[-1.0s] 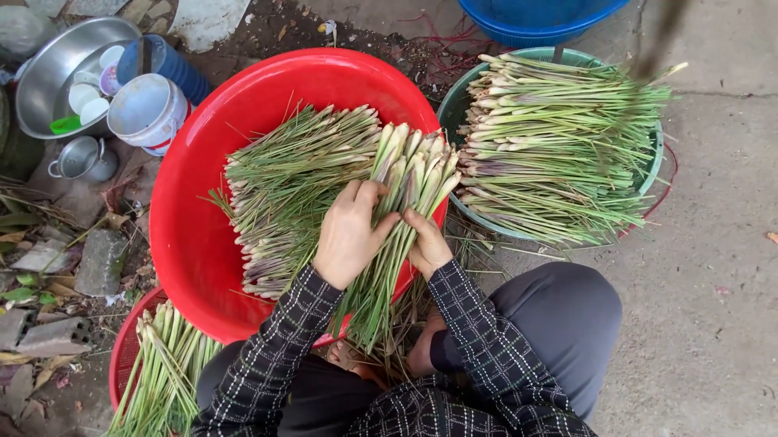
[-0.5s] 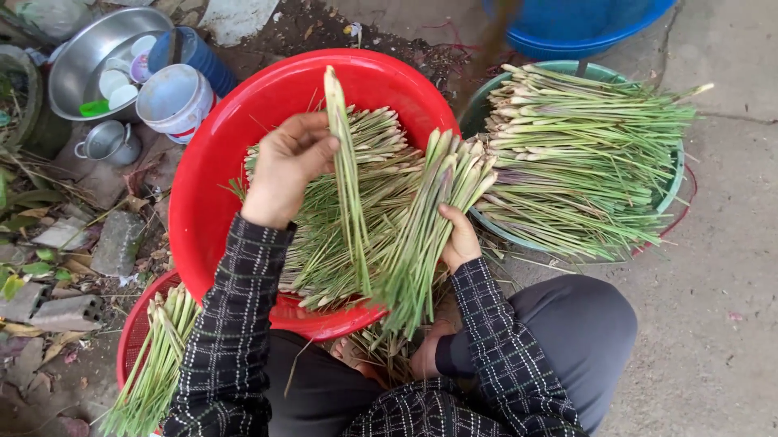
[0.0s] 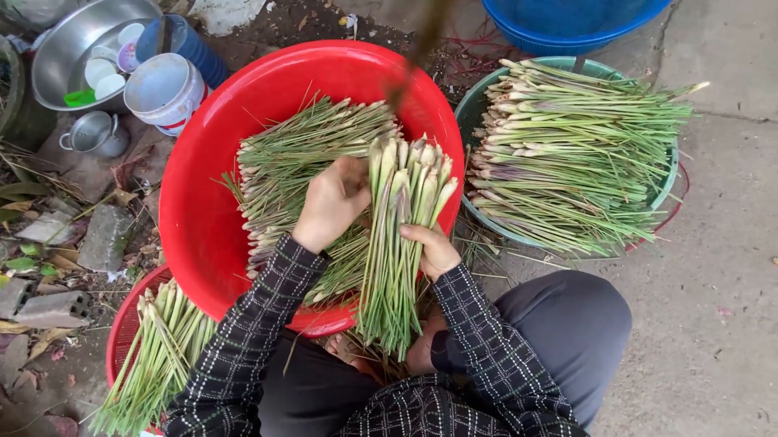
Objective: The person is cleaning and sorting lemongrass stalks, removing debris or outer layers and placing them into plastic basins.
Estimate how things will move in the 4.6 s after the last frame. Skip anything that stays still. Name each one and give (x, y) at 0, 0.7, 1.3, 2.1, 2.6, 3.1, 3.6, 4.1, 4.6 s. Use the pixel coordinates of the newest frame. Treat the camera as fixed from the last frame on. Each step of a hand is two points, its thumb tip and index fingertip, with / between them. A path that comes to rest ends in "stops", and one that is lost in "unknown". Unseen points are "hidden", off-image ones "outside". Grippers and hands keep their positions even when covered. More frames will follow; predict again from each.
bundle of lemongrass stalks: (399, 237) (407, 243) (395, 237) (397, 252) (397, 265) (395, 273) (395, 270) (394, 268) (397, 278)
single thick lemongrass stalk: (373, 231) (218, 293) (95, 343) hidden hidden hidden hidden hidden hidden
left hand: (368, 188)/(366, 171) (341, 182)/(328, 163) (118, 288)/(103, 275) (405, 300)/(383, 250) (412, 270)/(394, 243) (419, 210)/(405, 175) (243, 72)/(224, 56) (394, 210)/(395, 209) (396, 226)/(385, 221)
right hand: (403, 227)/(403, 198) (403, 232)/(396, 214) (396, 213)/(385, 202) (415, 229)/(407, 197) (418, 228)/(406, 214) (404, 237)/(400, 213) (411, 234)/(375, 215) (412, 225)/(399, 216) (396, 244)/(397, 217)

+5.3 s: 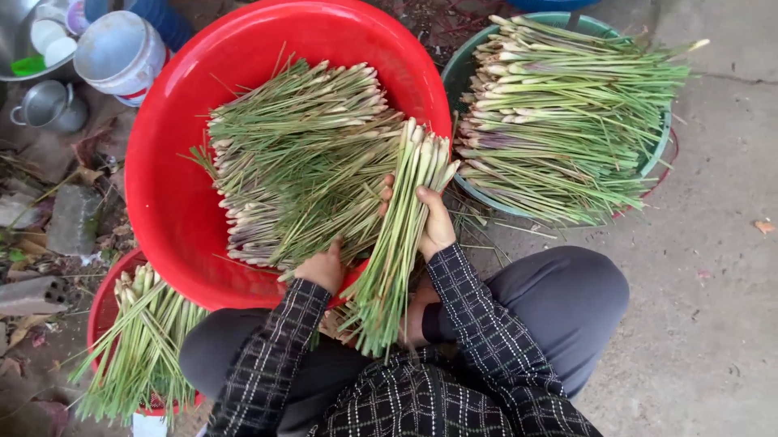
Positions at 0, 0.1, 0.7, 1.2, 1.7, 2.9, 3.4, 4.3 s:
bundle of lemongrass stalks: (399, 233) (409, 231) (406, 234) (569, 119) outside outside (586, 22) (586, 22)
lemongrass stalk with loose outer leaf: hidden hidden hidden hidden (381, 209) (375, 164) (431, 205) hidden
left hand: (347, 266)/(336, 238) (336, 267)/(328, 242) (391, 205)/(389, 164) (411, 252)/(421, 239) (418, 244)/(421, 241) (419, 203)/(421, 198) (462, 282)/(456, 275) (364, 195)/(361, 189)
right hand: (418, 189)/(392, 177) (432, 184)/(403, 171) (427, 198)/(423, 178) (585, 108)/(611, 90) (611, 8)/outside (538, 28)/(545, 16) (413, 167)/(399, 168) (512, 100)/(528, 68)

